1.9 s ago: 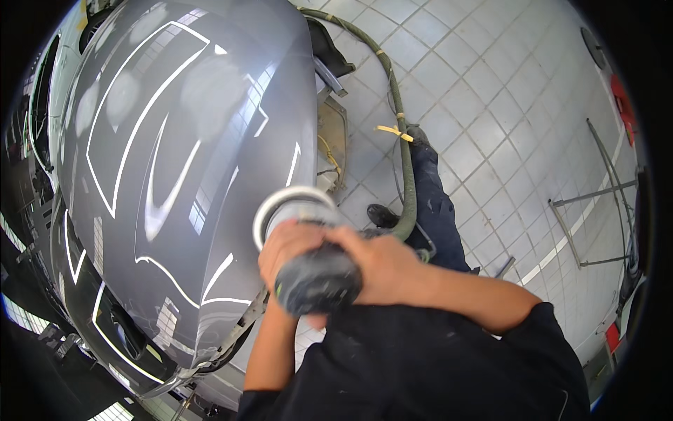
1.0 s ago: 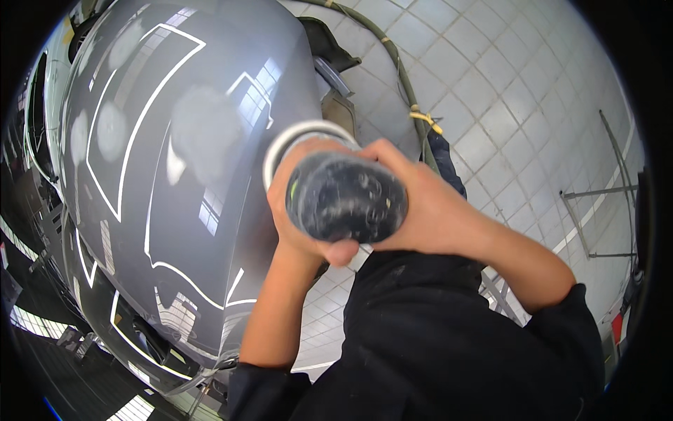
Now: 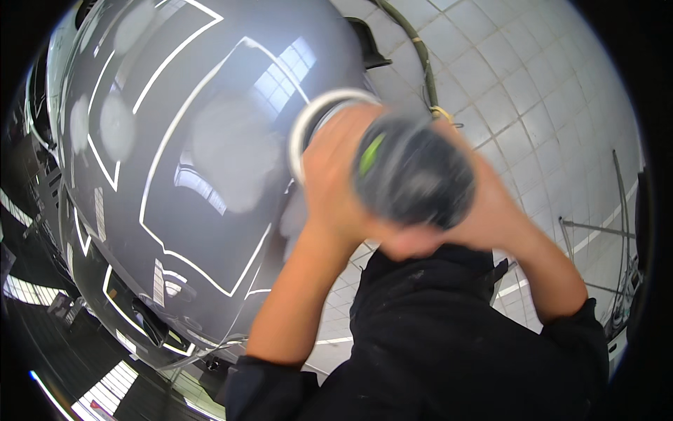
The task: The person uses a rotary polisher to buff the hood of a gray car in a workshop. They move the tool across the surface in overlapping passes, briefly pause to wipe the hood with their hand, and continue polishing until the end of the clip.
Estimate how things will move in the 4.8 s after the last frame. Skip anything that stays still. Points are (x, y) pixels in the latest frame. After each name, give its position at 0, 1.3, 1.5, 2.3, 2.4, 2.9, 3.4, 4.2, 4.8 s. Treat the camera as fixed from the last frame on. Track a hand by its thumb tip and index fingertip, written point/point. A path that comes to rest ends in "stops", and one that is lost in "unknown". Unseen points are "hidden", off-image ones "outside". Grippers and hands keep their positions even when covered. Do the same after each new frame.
rotary polisher with white pad: (391, 166) (367, 247) (413, 141) (331, 322) (363, 284) (314, 337) (392, 280) (310, 352) (285, 354)
left hand: (439, 229)/(390, 130) (388, 257)/(378, 232) (481, 209)/(427, 124) (359, 379)/(322, 322) (399, 373)/(354, 303) (344, 384)/(307, 341) (422, 360)/(382, 297) (329, 396)/(304, 355) (306, 401)/(276, 355)
right hand: (412, 226)/(415, 142) (399, 280)/(389, 212) (438, 211)/(437, 155) (368, 335)/(353, 297) (402, 303)/(403, 251) (354, 347)/(320, 324) (428, 296)/(427, 250) (347, 356)/(310, 333) (326, 357)/(285, 335)

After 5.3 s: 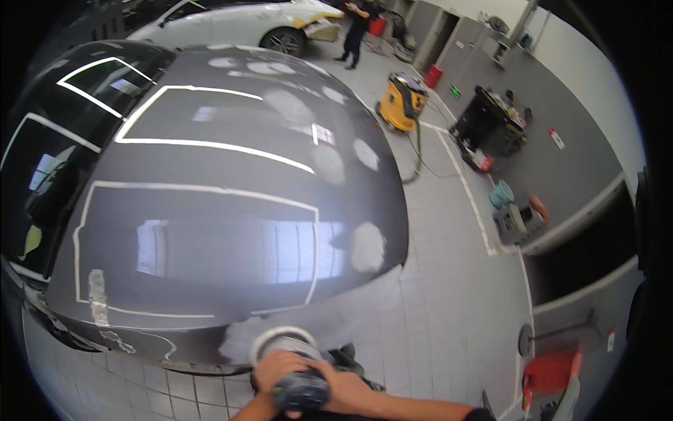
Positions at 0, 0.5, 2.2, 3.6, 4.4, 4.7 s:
rotary polisher with white pad: (294, 374) (284, 386) (382, 326) (363, 329) (282, 349) (328, 366)
left hand: (312, 413)/(304, 369) outside/(294, 377) (403, 357)/(390, 320) (386, 351)/(374, 317) (283, 390)/(276, 338) (339, 381)/(330, 360)
right hand: (306, 400)/(308, 357) (303, 414)/(298, 370) (386, 359)/(385, 344) (363, 360)/(376, 322) (289, 379)/(297, 338) (330, 391)/(339, 356)

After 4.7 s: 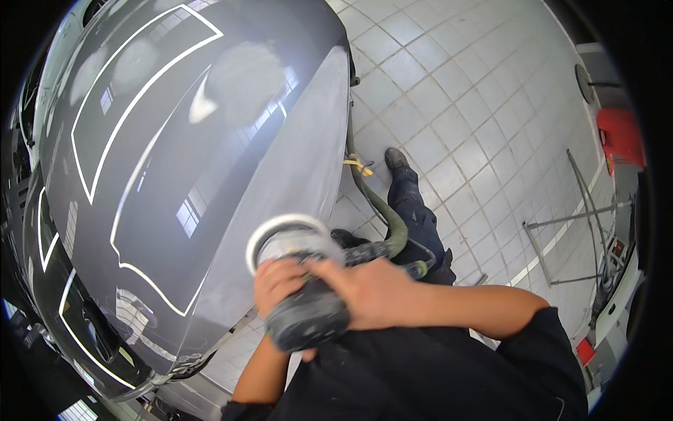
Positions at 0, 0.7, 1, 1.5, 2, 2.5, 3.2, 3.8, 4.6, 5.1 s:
rotary polisher with white pad: (302, 289) (334, 293) (306, 296) (398, 76) (389, 123) (284, 291) (272, 292) (226, 375) (232, 369) (237, 379)
left hand: (321, 310)/(300, 280) (366, 317)/(343, 280) (327, 318)/(306, 285) (434, 88)/(401, 65) (434, 158)/(398, 105) (312, 359)/(269, 286) (298, 354)/(255, 297) (236, 414)/(221, 374) (241, 407)/(227, 372) (243, 415)/(229, 381)
right hand: (328, 314)/(314, 262) (359, 312)/(347, 260) (337, 317)/(317, 263) (417, 129)/(411, 110) (416, 171)/(407, 145) (329, 313)/(308, 262) (326, 303)/(298, 267) (257, 380)/(231, 359) (258, 382)/(248, 357) (265, 388)/(246, 364)

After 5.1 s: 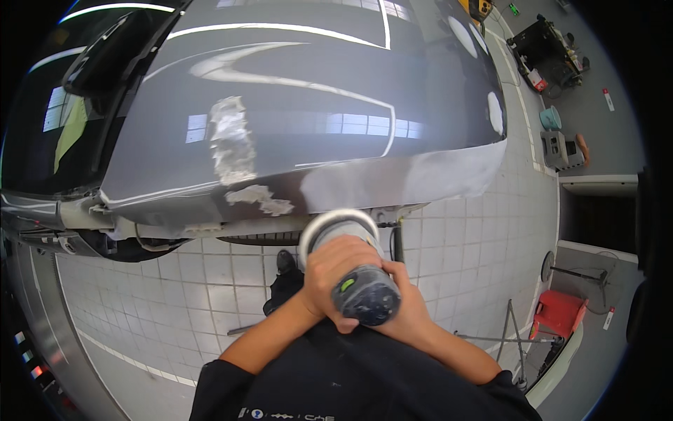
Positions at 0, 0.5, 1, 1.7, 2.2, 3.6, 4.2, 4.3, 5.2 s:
rotary polisher with white pad: (354, 274) (229, 269) (287, 253) (342, 234) (165, 261) (343, 265) (321, 269) (294, 270) (338, 251)
left hand: (366, 333)/(371, 263) (218, 337)/(242, 263) (282, 329)/(302, 248) (352, 311)/(370, 228) (169, 276)/(158, 271) (339, 323)/(359, 258) (301, 333)/(334, 260) (285, 325)/(311, 260) (329, 312)/(354, 239)
right hand: (354, 314)/(378, 258) (250, 306)/(262, 247) (286, 299)/(319, 246) (320, 293)/(359, 238) (198, 298)/(188, 247) (317, 310)/(348, 275) (287, 312)/(336, 271) (272, 314)/(317, 270) (299, 298)/(349, 253)

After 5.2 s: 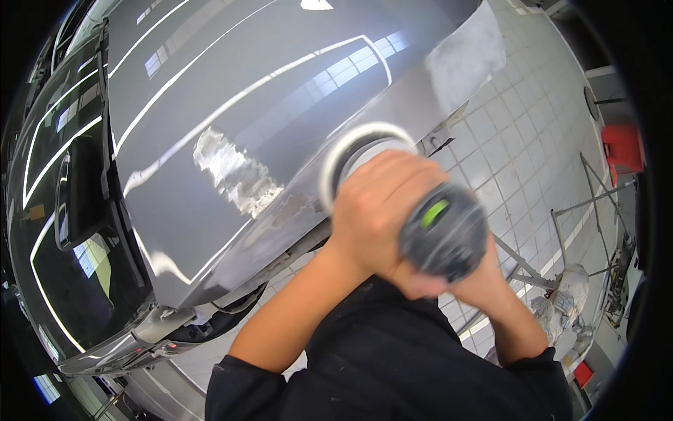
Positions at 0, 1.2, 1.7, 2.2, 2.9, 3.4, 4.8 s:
rotary polisher with white pad: (416, 210) (344, 270) (430, 190) (449, 153) (329, 276) (274, 243) (206, 181)
left hand: (442, 287)/(427, 189) (377, 301)/(369, 253) (468, 239)/(453, 161) (500, 221)/(464, 132) (362, 343)/(345, 266) (274, 343)/(257, 197) (157, 255)/(186, 159)
right hand: (402, 282)/(428, 204) (364, 304)/(378, 234) (427, 254)/(446, 191) (446, 236)/(453, 179) (357, 307)/(353, 239) (350, 279)/(305, 186) (290, 230)/(281, 183)

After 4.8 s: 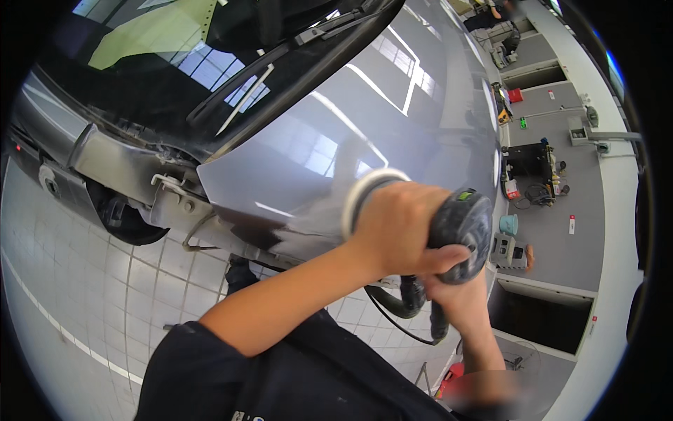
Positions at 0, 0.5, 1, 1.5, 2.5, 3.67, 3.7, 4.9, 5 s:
rotary polisher with white pad: (429, 226) (445, 234) (447, 245) (448, 242) (447, 247) (435, 226) (434, 225) (436, 207) (434, 207)
left hand: (472, 267)/(446, 216) (480, 264)/(458, 226) (481, 284)/(464, 232) (482, 284)/(459, 236) (495, 273)/(467, 214) (462, 253)/(433, 215) (457, 236)/(430, 209) (472, 181)/(407, 144) (459, 200)/(415, 172)
right hand: (421, 284)/(427, 261) (429, 283)/(436, 270) (429, 295)/(433, 274) (435, 294)/(441, 271) (450, 283)/(455, 251) (431, 308)/(433, 215) (431, 300)/(429, 212) (463, 262)/(422, 209) (462, 266)/(419, 211)

